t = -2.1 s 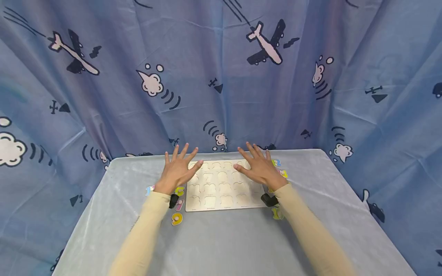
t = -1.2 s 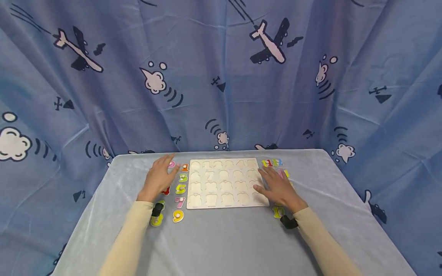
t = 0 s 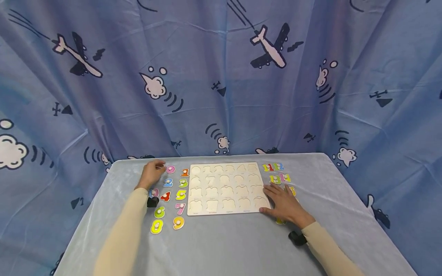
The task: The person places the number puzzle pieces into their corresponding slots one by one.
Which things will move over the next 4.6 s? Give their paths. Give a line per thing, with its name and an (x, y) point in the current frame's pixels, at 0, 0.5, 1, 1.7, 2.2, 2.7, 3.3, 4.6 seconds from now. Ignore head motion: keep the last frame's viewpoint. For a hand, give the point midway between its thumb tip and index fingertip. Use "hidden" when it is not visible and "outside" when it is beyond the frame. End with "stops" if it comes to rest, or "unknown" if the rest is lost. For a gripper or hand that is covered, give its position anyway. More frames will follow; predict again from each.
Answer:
pink number 0 puzzle piece: (171, 169) (171, 169) (189, 165) (196, 170) stops
orange number 1 puzzle piece: (184, 173) (184, 173) (184, 173) (184, 173) (184, 173) (185, 172) (202, 167) (207, 170)
left hand: (173, 165) (179, 168) (195, 164) (204, 169) (196, 165) (193, 171) (209, 166) (216, 170)

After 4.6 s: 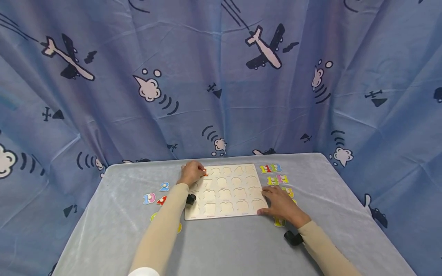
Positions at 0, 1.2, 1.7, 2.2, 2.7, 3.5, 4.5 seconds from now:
blue number 2 puzzle piece: (164, 187) (164, 187) (166, 186) (188, 173) (212, 170) (216, 172) (217, 172)
left hand: (213, 172) (172, 182) (173, 184) (195, 173) (219, 169) (223, 170) (224, 170)

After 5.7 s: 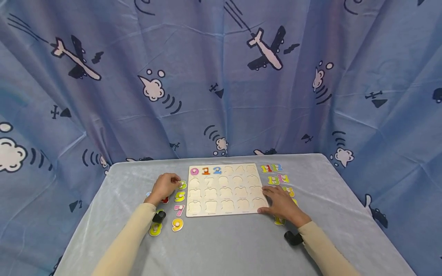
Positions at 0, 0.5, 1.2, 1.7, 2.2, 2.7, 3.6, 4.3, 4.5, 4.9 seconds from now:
green number 3 puzzle piece: (183, 185) (183, 185) (192, 176) (214, 170) (226, 169) stops
left hand: (189, 182) (190, 185) (199, 174) (221, 168) (232, 168) (236, 170) (218, 165) (180, 183) (173, 189) (173, 197)

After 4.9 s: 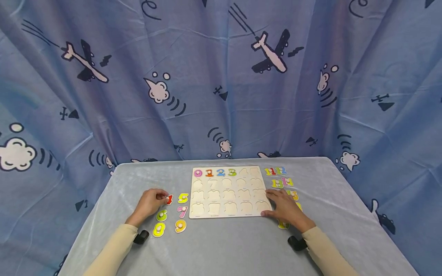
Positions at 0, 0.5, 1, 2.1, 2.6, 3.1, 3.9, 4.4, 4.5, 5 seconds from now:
red number 4 puzzle piece: (168, 199) (169, 198) (192, 182) (240, 170) (243, 172) stops
left hand: (176, 198) (177, 197) (200, 183) (246, 171) (251, 172) (251, 172) (235, 167) (208, 177) (205, 178) (193, 192)

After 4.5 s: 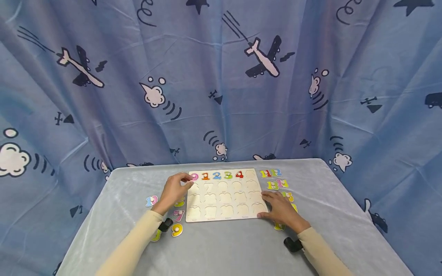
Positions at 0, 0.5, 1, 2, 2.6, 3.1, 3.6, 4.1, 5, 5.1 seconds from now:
yellow number 5 puzzle piece: (180, 203) (180, 203) (180, 201) (203, 185) (228, 174) (240, 174) (248, 175) stops
left hand: (201, 181) (189, 194) (188, 201) (211, 183) (235, 173) (248, 173) (255, 174) (258, 173) (236, 170) (234, 171)

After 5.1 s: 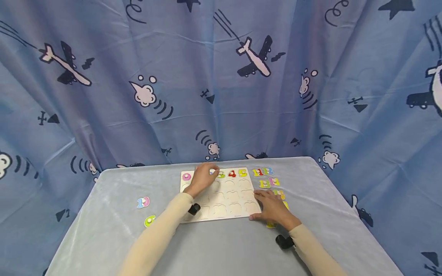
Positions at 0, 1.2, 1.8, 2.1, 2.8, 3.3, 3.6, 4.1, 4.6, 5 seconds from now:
green number 6 puzzle piece: (150, 221) (150, 221) (150, 221) (151, 220) (151, 219) (173, 194) (180, 188) (185, 186) stops
left hand: (226, 170) (161, 207) (161, 218) (159, 219) (158, 218) (181, 194) (187, 186) (193, 184) stops

